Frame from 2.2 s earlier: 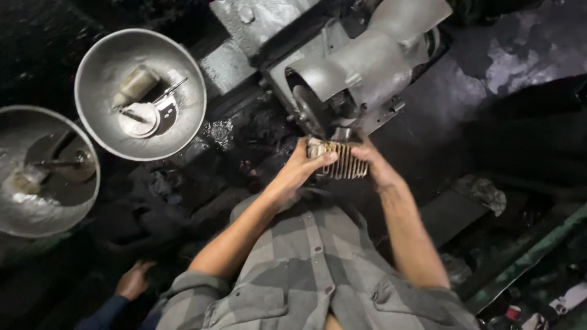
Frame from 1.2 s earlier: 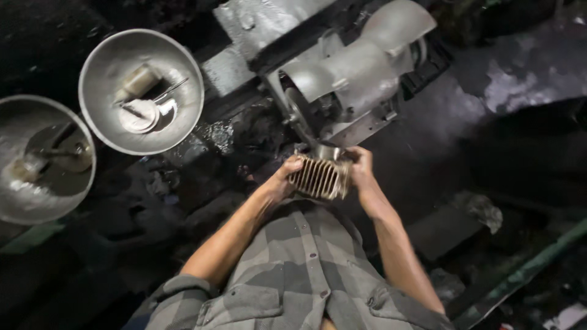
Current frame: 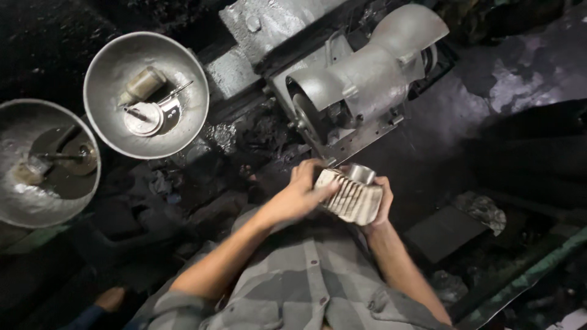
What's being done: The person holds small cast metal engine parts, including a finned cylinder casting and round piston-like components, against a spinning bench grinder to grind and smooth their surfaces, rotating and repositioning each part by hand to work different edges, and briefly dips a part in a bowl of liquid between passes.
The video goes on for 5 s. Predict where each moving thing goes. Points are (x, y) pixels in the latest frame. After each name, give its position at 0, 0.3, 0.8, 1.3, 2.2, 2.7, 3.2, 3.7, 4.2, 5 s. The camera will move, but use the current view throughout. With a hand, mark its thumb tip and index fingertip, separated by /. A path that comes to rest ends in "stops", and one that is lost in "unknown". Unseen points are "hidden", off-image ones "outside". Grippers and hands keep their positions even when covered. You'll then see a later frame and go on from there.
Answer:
finned metal cylinder casting: (350, 195) (317, 180) (332, 194) (320, 178) (352, 171) (328, 163) (334, 162) (341, 183) (331, 160) (337, 157)
left hand: (336, 189)/(325, 168) (322, 181)/(305, 155) (308, 179)/(332, 177) (319, 173)/(309, 155) (334, 171)/(345, 161) (316, 161)/(328, 156) (319, 159)/(334, 157) (316, 184)/(337, 168) (318, 163)/(333, 171) (324, 157)/(338, 161)
right hand: (376, 175)/(344, 167) (339, 158)/(319, 163) (379, 178)/(363, 162) (343, 156)/(327, 157) (377, 165)/(371, 153) (354, 149)/(338, 147) (357, 141)/(342, 138) (365, 156)/(343, 164) (359, 140)/(343, 140) (365, 142)/(350, 138)

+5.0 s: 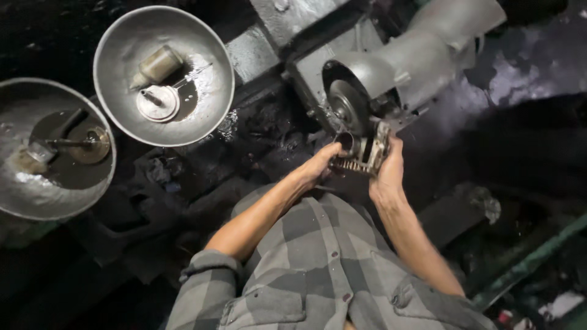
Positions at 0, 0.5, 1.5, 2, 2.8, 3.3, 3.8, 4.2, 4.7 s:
finned metal cylinder casting: (360, 149) (377, 167) (382, 160) (343, 154) (336, 166) (378, 165) (336, 163) (379, 181) (341, 150)
left hand: (345, 149)/(358, 154) (354, 170)/(366, 152) (360, 163)/(368, 150) (333, 155)/(339, 146) (324, 167)/(328, 148) (357, 165)/(371, 153) (322, 162)/(321, 139) (351, 177)/(368, 158) (326, 150)/(342, 145)
right hand: (392, 136)/(375, 130) (420, 153)/(393, 151) (415, 151)/(400, 134) (369, 140)/(359, 139) (358, 152)/(348, 146) (418, 157)/(403, 142) (358, 145)/(346, 145) (426, 151)/(387, 155) (374, 126)/(352, 123)

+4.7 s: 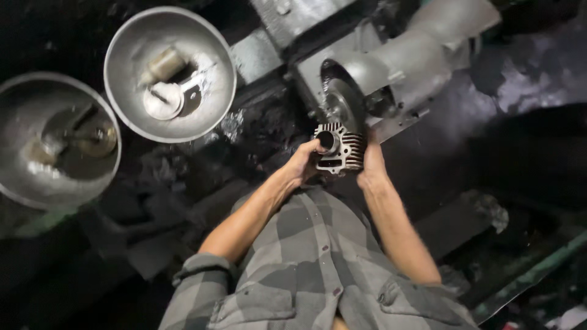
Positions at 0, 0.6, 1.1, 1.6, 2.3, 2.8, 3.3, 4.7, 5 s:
finned metal cylinder casting: (339, 149) (348, 177) (325, 163) (335, 155) (325, 151) (392, 170) (365, 180) (381, 171) (402, 183)
left hand: (324, 148)/(341, 144) (333, 184)/(352, 158) (310, 175)/(311, 140) (330, 153)/(324, 134) (318, 158)/(310, 131) (385, 172)/(376, 144) (334, 205)/(356, 173) (360, 161)/(360, 139) (370, 203)/(382, 157)
right hand: (373, 126)/(352, 124) (340, 205)/(352, 167) (334, 190)/(334, 148) (351, 172)/(356, 141) (338, 175)/(336, 136) (400, 193)/(416, 162) (405, 207)/(395, 155) (404, 186)/(389, 158) (404, 219)/(446, 183)

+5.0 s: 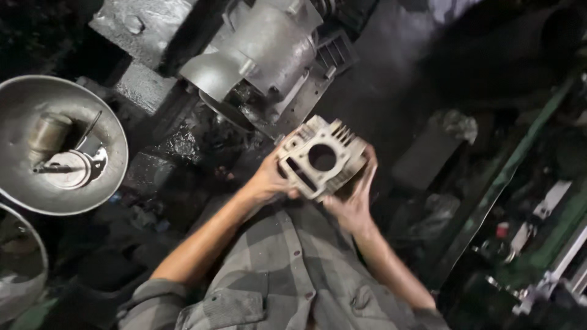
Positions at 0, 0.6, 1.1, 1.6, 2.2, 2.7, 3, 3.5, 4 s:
finned metal cylinder casting: (322, 159) (250, 151) (245, 150) (312, 150) (284, 179) (252, 155) (277, 150) (241, 152) (271, 147)
left hand: (301, 190)/(301, 137) (222, 151)/(224, 136) (214, 151)/(219, 135) (290, 154)/(282, 124) (261, 188)/(274, 156) (220, 153)/(229, 137) (247, 140)/(257, 129) (212, 153)/(218, 137) (242, 138)/(252, 126)
right hand: (327, 199)/(362, 143) (272, 150)/(252, 144) (265, 146)/(245, 143) (330, 173)/(323, 129) (315, 184)/(286, 144) (274, 152)/(247, 142) (298, 145)/(276, 132) (260, 143)/(239, 135) (289, 131)/(272, 128)

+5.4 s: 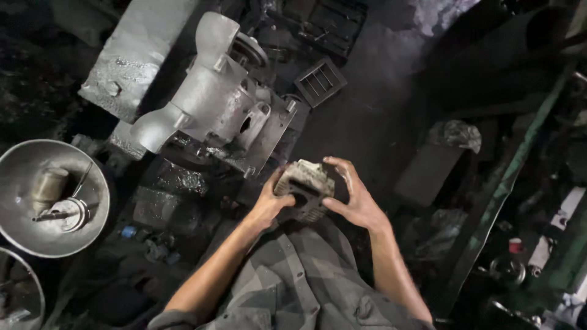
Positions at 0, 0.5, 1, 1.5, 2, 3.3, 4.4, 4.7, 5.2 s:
finned metal cylinder casting: (305, 190) (283, 201) (240, 232) (250, 256) (415, 303) hidden hidden hidden hidden
metal shaft with round disc: (13, 286) (13, 286) (13, 286) (13, 286) (13, 286) (13, 286) (13, 286) (9, 286) outside
left hand: (294, 200)/(293, 167) (272, 220)/(268, 179) (234, 250)/(227, 205) (247, 259)/(256, 233) (259, 240)/(267, 221) (262, 250)/(267, 233) outside outside outside
right hand: (321, 203)/(327, 158) (303, 235)/(290, 172) (256, 278)/(250, 203) (251, 285)/(258, 237) (387, 304)/(433, 305) (376, 266)/(390, 263) (218, 215)/(213, 210) (194, 217)/(187, 216) (200, 210)/(196, 209)

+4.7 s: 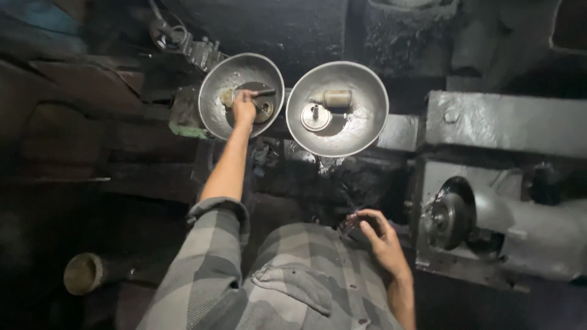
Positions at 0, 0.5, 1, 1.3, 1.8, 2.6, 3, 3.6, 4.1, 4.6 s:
metal shaft with round disc: (258, 107) (210, 80) (152, 61) (180, 91) (205, 71) outside (242, 77) (220, 61) (181, 17) (298, 156)
left hand: (249, 78)/(257, 81) (183, 93)/(179, 88) (137, 73)/(130, 73) (174, 87)/(168, 81) (188, 86)/(181, 80) (149, 51)/(137, 27) (212, 132)/(211, 121) (201, 125)/(203, 118) (208, 125)/(211, 123) (232, 143)/(238, 141)
right hand: (360, 225)/(357, 216) (361, 222)/(357, 215) (340, 184)/(337, 179) (308, 166)/(306, 162) (211, 92)/(219, 66) outside (238, 78)/(246, 60) (222, 53)/(229, 45) (206, 22)/(202, 26) (298, 160)/(300, 156)

